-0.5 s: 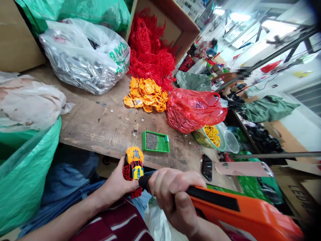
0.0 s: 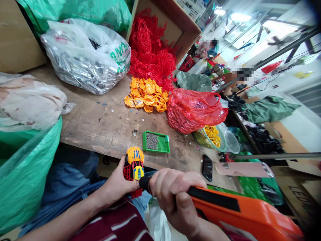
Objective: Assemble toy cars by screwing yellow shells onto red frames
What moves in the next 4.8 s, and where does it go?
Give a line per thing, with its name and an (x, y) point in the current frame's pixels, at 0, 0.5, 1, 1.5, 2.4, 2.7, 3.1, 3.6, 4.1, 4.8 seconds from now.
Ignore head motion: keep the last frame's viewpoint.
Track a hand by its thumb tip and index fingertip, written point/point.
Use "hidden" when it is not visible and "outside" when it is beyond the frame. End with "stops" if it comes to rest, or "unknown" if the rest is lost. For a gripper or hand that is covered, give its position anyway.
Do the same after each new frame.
orange electric screwdriver: hidden (215, 202) (218, 180) (192, 162) (202, 174) (201, 179) (205, 185) (211, 189) (227, 210) (230, 215)

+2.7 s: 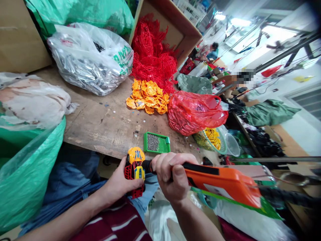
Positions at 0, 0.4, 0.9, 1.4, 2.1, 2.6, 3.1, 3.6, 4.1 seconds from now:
orange electric screwdriver: (203, 179) (207, 184) (212, 188) (228, 208) (231, 213) (232, 212) (224, 213) (217, 214) (216, 215)
right hand: (178, 164)/(175, 174) (177, 171)/(173, 179) (183, 175)/(179, 183) (194, 195)/(190, 195) (196, 198)/(191, 199) (198, 196)/(193, 202) (192, 198)/(186, 203) (185, 202)/(180, 203) (181, 203)/(178, 202)

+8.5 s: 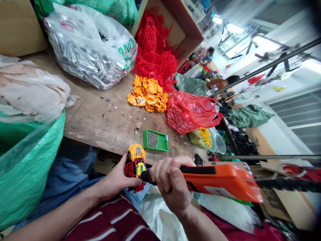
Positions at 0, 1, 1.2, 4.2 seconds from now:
yellow and red toy car: (136, 168) (137, 169) (135, 170) (129, 163)
orange electric screwdriver: (202, 179) (230, 171) (222, 159) (177, 47)
left hand: (144, 182)/(139, 156) (145, 183)/(140, 157) (141, 184)/(137, 157) (130, 171)/(130, 149)
right hand: (173, 167)/(173, 177) (210, 161)/(206, 165) (206, 154)/(204, 155) (178, 144)/(179, 137)

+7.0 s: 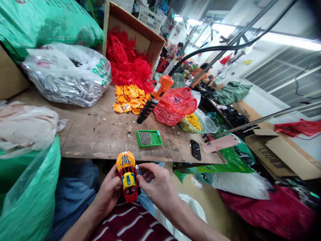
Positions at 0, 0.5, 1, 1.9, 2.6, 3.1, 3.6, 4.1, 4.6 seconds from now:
yellow and red toy car: (128, 177) (127, 177) (127, 177) (124, 180) (127, 164) (125, 164) (122, 167) (121, 170) (125, 171)
orange electric screwdriver: (156, 97) (156, 97) (156, 97) (156, 97) (156, 97) (156, 97) (156, 97) (127, 67) (156, 95)
small silver plastic part: (138, 172) (136, 172) (135, 173) (132, 183) (127, 170) (125, 167) (122, 168) (122, 170) (126, 171)
left hand: (127, 180)/(129, 162) (126, 182)/(127, 161) (126, 182)/(129, 164) (123, 178)/(128, 167) (130, 170)/(126, 159) (130, 171)/(125, 162) (127, 165)/(123, 164) (128, 169)/(123, 168) (132, 171)/(126, 169)
right hand: (139, 177)/(137, 169) (137, 177)/(133, 170) (136, 175)/(133, 170) (130, 173)/(128, 170) (129, 164)/(130, 164) (128, 167)/(127, 162) (152, 118)/(153, 113) (118, 71)/(125, 65) (145, 91)/(144, 92)

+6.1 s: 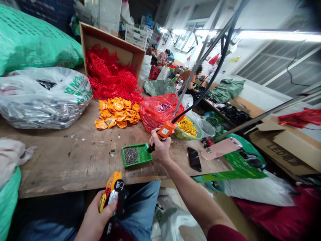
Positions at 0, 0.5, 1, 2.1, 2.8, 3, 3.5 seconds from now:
orange electric screwdriver: (162, 135) (166, 136) (164, 181) (142, 193) (137, 182) (152, 175) (165, 141)
right hand: (153, 132)/(154, 133) (155, 131)/(158, 133) (139, 174)/(144, 176) (121, 185)/(125, 197) (121, 176)/(123, 180) (134, 168)/(137, 170) (157, 135)/(159, 137)

